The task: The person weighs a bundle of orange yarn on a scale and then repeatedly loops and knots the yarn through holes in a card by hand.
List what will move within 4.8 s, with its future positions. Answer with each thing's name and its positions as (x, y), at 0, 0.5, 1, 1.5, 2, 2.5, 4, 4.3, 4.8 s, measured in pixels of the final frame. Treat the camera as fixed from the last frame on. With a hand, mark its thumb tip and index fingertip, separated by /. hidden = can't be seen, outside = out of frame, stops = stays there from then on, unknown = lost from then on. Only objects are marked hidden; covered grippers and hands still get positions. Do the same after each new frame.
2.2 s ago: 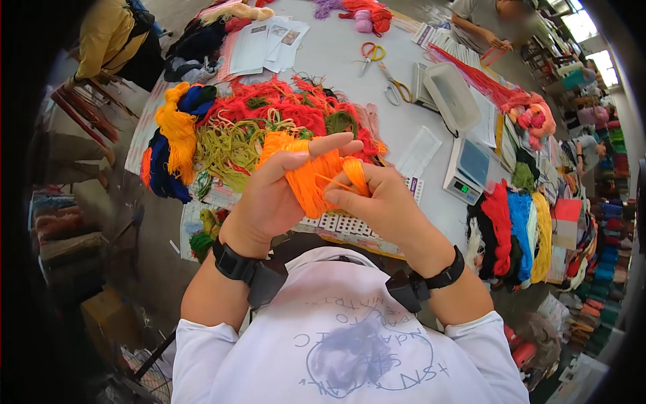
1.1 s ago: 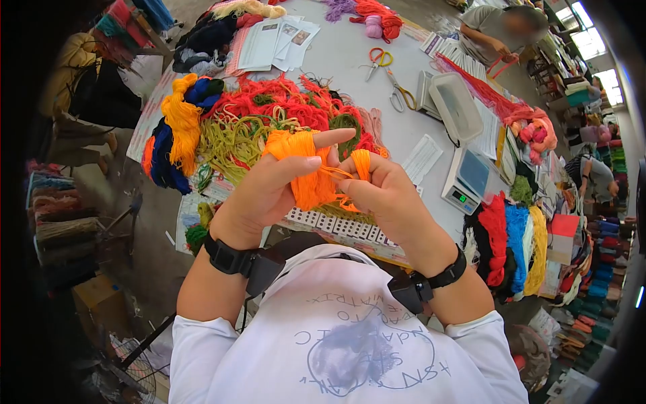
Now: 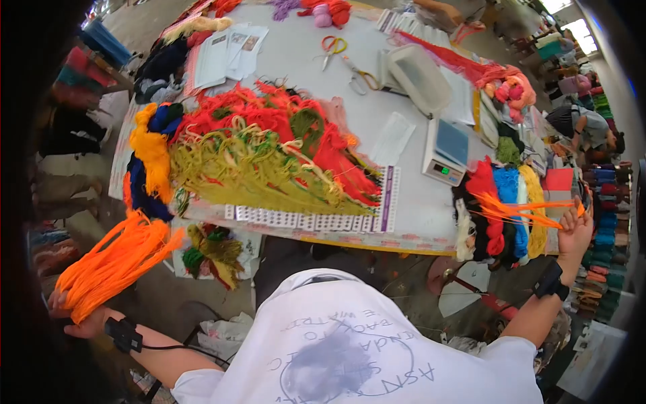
large orange yarn bundle: (113, 261) (194, 230) (210, 214) (205, 218) (216, 221) (214, 221) (201, 233) (201, 231) (215, 224)
thin orange yarn hank: (525, 211) (363, 210) (355, 224) (318, 216) (313, 216) (297, 213) (269, 212) (271, 212) (278, 211)
left hand: (72, 333)/(56, 311) (174, 220)/(178, 214) (228, 215)/(221, 215) (230, 212)/(225, 212) (226, 214)/(224, 216) (228, 213)/(227, 215) (190, 217)/(196, 216) (196, 216)/(204, 210) (225, 217)/(228, 216)
right hand: (581, 207)/(573, 196) (322, 184)/(317, 188) (298, 209)/(292, 209) (233, 207)/(234, 211) (229, 211)/(232, 213) (232, 219)/(232, 216) (238, 216)/(239, 210) (237, 214)/(238, 209) (228, 208)/(228, 204)

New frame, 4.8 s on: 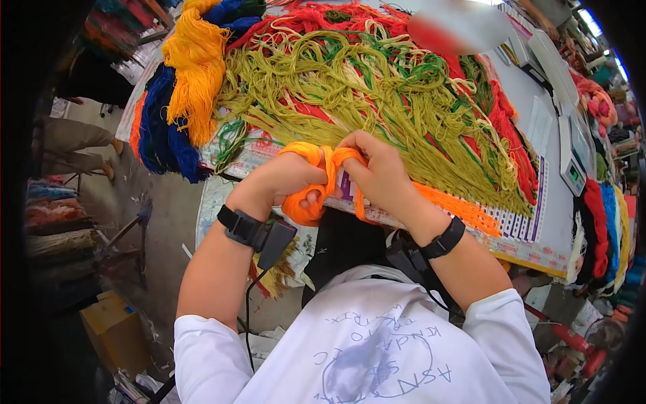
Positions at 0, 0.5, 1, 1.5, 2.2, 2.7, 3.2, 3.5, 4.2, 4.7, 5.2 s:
large orange yarn bundle: (303, 192) (274, 195) (247, 207) (185, 136) (297, 203) (272, 206) (270, 198) (316, 182) (322, 190) (287, 195) (326, 206)
thin orange yarn hank: (414, 190) (331, 166) (279, 169) (245, 114) (251, 120) stops
thin orange yarn hank: hidden hidden hidden hidden hidden (388, 157) (538, 163) (472, 175) (468, 179) (432, 179) (438, 184)
white and purple punched card: hidden hidden hidden hidden hidden hidden (364, 185) (366, 186) (354, 183) stops
left hand: (332, 178)/(339, 178) (289, 160)/(290, 166) (204, 166)/(207, 179) (148, 74)/(164, 67) (187, 187)/(291, 111) (182, 186)/(235, 142) (274, 162)/(295, 153) (363, 182)/(355, 182) (353, 175)/(352, 182) (289, 147)/(291, 149) (346, 171)/(362, 163)
right hand: (348, 159)/(346, 151) (341, 176)/(346, 163) (346, 168)/(353, 161) (343, 178)/(346, 161) (334, 179)/(347, 176) (465, 127)/(458, 131) (520, 150)/(506, 149) (368, 171)/(368, 174) (363, 180)/(365, 174) (367, 188)/(365, 176) (369, 178)/(370, 162)

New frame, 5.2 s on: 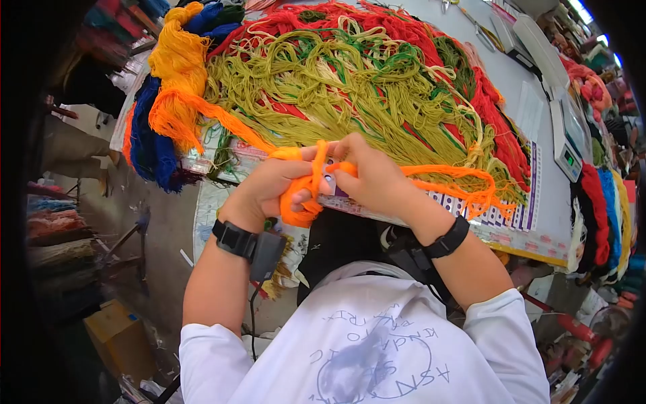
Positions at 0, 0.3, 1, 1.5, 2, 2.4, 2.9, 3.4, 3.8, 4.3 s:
large orange yarn bundle: (299, 200) (299, 198) (241, 208) (185, 148) (249, 185) (261, 204) (191, 195) (190, 211) (191, 207) (305, 176)
thin orange yarn hank: (419, 174) (413, 179) (277, 170) (234, 118) (260, 101) stops
thin orange yarn hank: hidden hidden hidden hidden hidden (310, 181) (537, 202) (527, 181) (492, 177) (462, 190)
left hand: (316, 165)/(333, 155) (329, 175)/(335, 172) (200, 174)/(201, 185) (140, 70)/(153, 64) (142, 153)/(250, 91) (175, 163)/(277, 129) (117, 182)/(127, 156) (92, 220)/(86, 216) (254, 161)/(265, 145) (347, 183)/(340, 185)
right hand: (343, 171)/(343, 154) (337, 171)/(335, 155) (340, 167)/(344, 159) (332, 175)/(335, 155) (295, 174)/(299, 155) (323, 153)/(321, 158) (642, 191)/(639, 170) (607, 164)/(600, 150) (515, 127)/(500, 122) (358, 167)/(358, 171)

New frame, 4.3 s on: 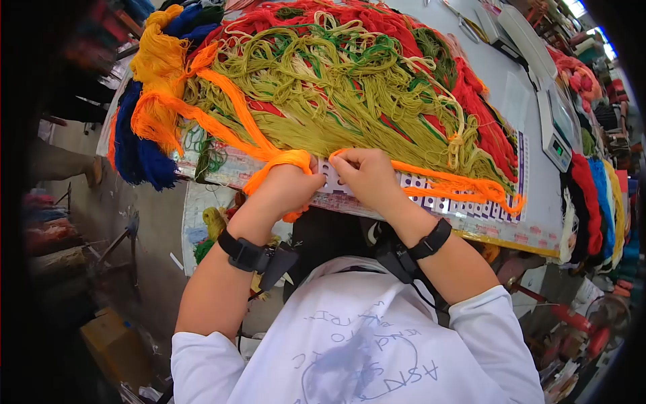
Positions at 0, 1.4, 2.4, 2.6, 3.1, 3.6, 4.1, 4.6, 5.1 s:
large orange yarn bundle: (281, 174) (278, 199) (221, 209) (217, 206) (167, 129) (239, 178) (247, 203) (179, 209) (282, 175)
thin orange yarn hank: (444, 182) (409, 183) (257, 171) (258, 171) (222, 95) (230, 98) (239, 103) (251, 108) (251, 108)
thin orange yarn hank: hidden hidden hidden hidden hidden hidden (283, 155) (558, 190) (466, 176)
left hand: (324, 178)/(317, 181) (281, 148)/(302, 152) (175, 179)/(176, 189) (178, 173)/(179, 180) (132, 55)/(148, 53) (122, 145)/(236, 73) (148, 175)/(230, 106) (95, 216)/(98, 179) (342, 177)/(336, 177)
right hand: (334, 162)/(336, 166) (334, 169)/(338, 159) (333, 165)/(337, 160) (332, 167)/(337, 156) (326, 175)/(330, 155) (290, 168)/(306, 151) (312, 161)/(316, 166) (630, 194)/(627, 180) (354, 162)/(352, 167)

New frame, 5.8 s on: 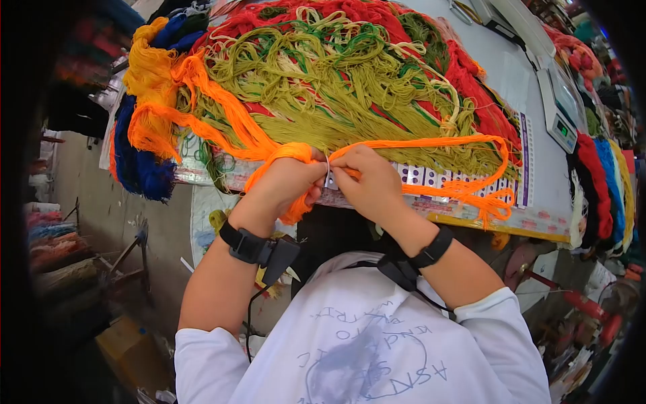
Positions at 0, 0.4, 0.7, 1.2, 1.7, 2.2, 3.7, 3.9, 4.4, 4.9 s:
large orange yarn bundle: (290, 182) (258, 186) (261, 189) (299, 187) (234, 207) (217, 204) (191, 208) (163, 210) (284, 180) (306, 178)
thin orange yarn hank: (449, 162) (424, 168) (419, 169) (416, 174) (270, 165) (260, 168) (246, 101) stops
thin orange yarn hank: hidden hidden hidden hidden hidden hidden (489, 160) (575, 196) (467, 180) (468, 179)
left hand: (328, 166)/(330, 169) (262, 140)/(265, 141) (258, 142)/(273, 145) (333, 173)/(336, 169) (192, 171)/(196, 184) (168, 171)/(171, 179) (100, 219)/(107, 193) (89, 212)/(93, 186) (340, 167)/(342, 167) (345, 164)/(346, 163)
right hand: (339, 170)/(339, 167) (349, 176)/(347, 161) (341, 171)/(342, 162) (336, 168)/(336, 150) (342, 168)/(349, 161) (337, 166)/(343, 153) (631, 164)/(627, 144) unknown

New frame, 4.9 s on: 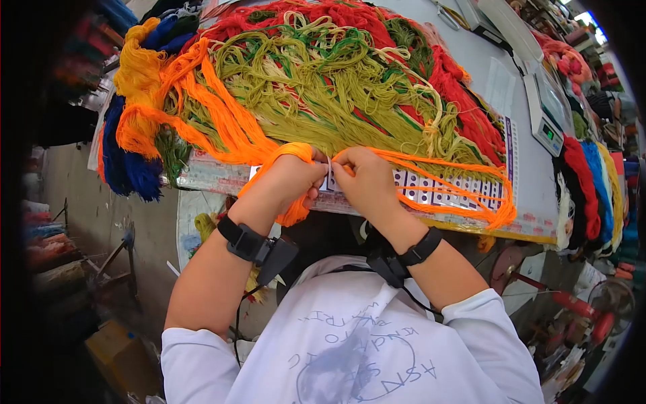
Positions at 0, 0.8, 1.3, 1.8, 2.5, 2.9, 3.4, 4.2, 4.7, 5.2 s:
large orange yarn bundle: (288, 182) (254, 188) (294, 196) (252, 196) (186, 192) (165, 134) (253, 186) (173, 209) (236, 191) (292, 178)
thin orange yarn hank: (449, 182) (415, 179) (418, 178) (312, 164) (246, 162) (234, 104) (243, 108) stops
thin orange yarn hank: hidden hidden hidden hidden hidden hidden hidden (479, 170) (484, 179) (469, 181)
left hand: (326, 168)/(327, 167) (256, 138)/(274, 142) (328, 176)/(338, 167) (259, 158)/(261, 162) (141, 143)/(145, 149) (146, 50)/(165, 46) (147, 150)/(261, 90) (87, 228)/(90, 187) (316, 167)/(325, 161) (344, 171)/(346, 169)
right hand: (338, 167)/(339, 165) (338, 174)/(341, 168) (343, 168)/(342, 139) (334, 173)/(339, 163) (334, 172)/(340, 160) (335, 172)/(342, 155) (298, 180)/(309, 158) (621, 171)/(618, 160) (384, 156)/(381, 166) (354, 166)/(359, 166)

